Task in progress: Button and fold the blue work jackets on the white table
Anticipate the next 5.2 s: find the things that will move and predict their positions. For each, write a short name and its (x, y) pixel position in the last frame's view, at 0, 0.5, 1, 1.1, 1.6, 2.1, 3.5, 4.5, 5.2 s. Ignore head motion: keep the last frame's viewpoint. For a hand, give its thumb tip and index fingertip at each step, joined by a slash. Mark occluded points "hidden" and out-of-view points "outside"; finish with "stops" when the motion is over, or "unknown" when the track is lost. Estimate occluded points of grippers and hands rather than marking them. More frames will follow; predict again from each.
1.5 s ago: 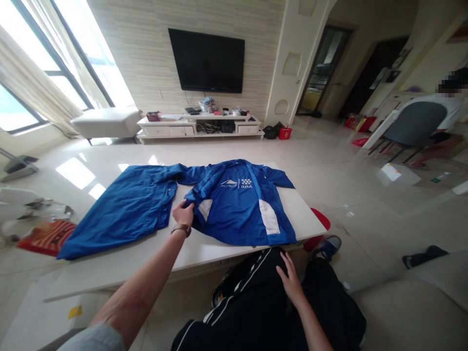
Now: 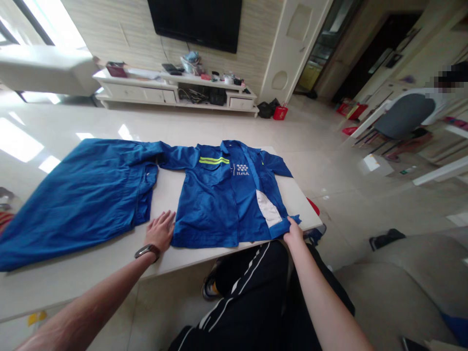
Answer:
right hand: (290, 210)/(288, 210) (232, 236)/(225, 232) (237, 240)/(229, 234) (234, 245)/(230, 239) (246, 243)/(245, 244) (242, 246)/(234, 244) (240, 253)/(231, 247) (241, 251)/(232, 245) (243, 250)/(233, 245)

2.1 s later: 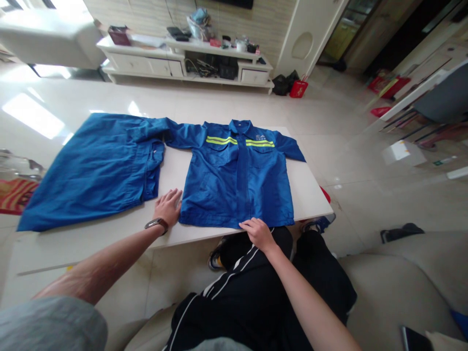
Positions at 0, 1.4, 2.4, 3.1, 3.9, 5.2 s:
blue work jacket with yellow stripes: (238, 175) (238, 175) (239, 175) (240, 174) (244, 182) (240, 213)
left hand: (182, 201)/(183, 191) (182, 201)/(183, 191) (182, 201)/(183, 192) (182, 201)/(182, 192) (185, 233)/(195, 224) (184, 184)/(182, 173)
right hand: (247, 228)/(238, 225) (244, 234)/(236, 228) (245, 232)/(237, 227) (247, 232)/(238, 226) (303, 216)/(299, 218) (243, 168)/(246, 167)

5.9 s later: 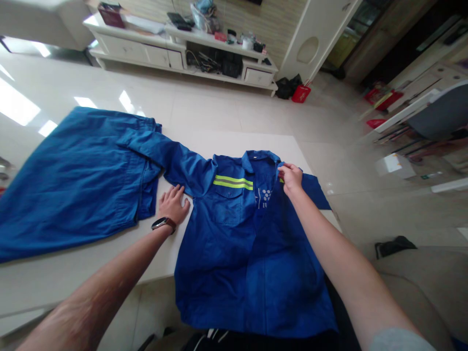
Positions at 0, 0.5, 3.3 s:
right hand: (279, 168)/(281, 165) (252, 181)/(252, 179) unknown

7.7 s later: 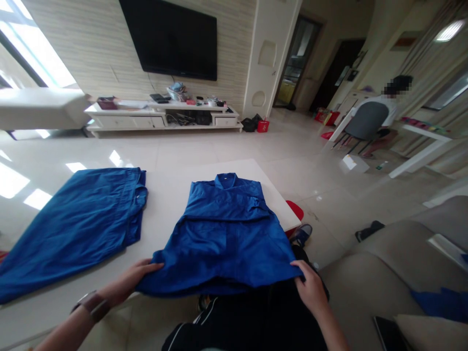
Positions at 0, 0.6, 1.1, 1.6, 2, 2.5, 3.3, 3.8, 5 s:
blue work jacket with yellow stripes: (228, 234) (212, 226) (213, 227) (211, 224) (211, 222) (225, 216) (237, 191) (252, 179) (256, 186)
left hand: (165, 264)/(167, 266) (147, 200)/(157, 203) (162, 254)/(157, 252) (151, 236)/(146, 230) (178, 244)/(185, 235) (182, 219)/(177, 211) (170, 222)/(167, 216) (170, 224)/(167, 214) unknown
right hand: (298, 276)/(289, 266) (274, 199)/(279, 192) (270, 236)/(271, 237) (264, 242)/(264, 232) (242, 249)/(241, 236) (238, 254)/(239, 231) (235, 213)/(242, 203) (244, 194)/(253, 189) unknown

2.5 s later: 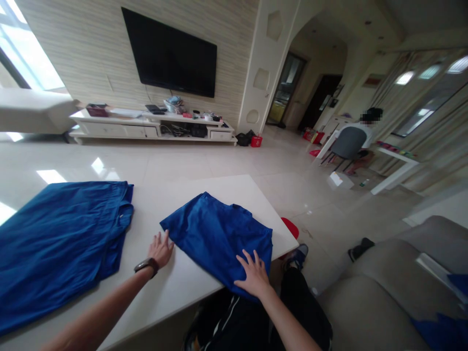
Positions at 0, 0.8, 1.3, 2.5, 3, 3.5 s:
blue work jacket with yellow stripes: (223, 240) (234, 210) (250, 197) (255, 206) stops
blue work jacket with yellow stripes: (62, 244) (62, 244) (62, 244) (62, 244) (56, 237) (43, 223)
left hand: (172, 242)/(167, 232) (158, 247)/(155, 239) (158, 249)/(155, 237) unknown
right hand: (236, 285)/(237, 256) (231, 234)/(239, 222) (241, 212)/(250, 207) unknown

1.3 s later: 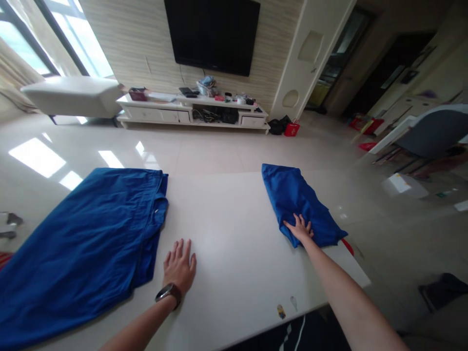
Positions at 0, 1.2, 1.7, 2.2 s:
blue work jacket with yellow stripes: (298, 203) (315, 222) stops
blue work jacket with yellow stripes: (84, 244) (84, 244) (73, 247) (45, 255)

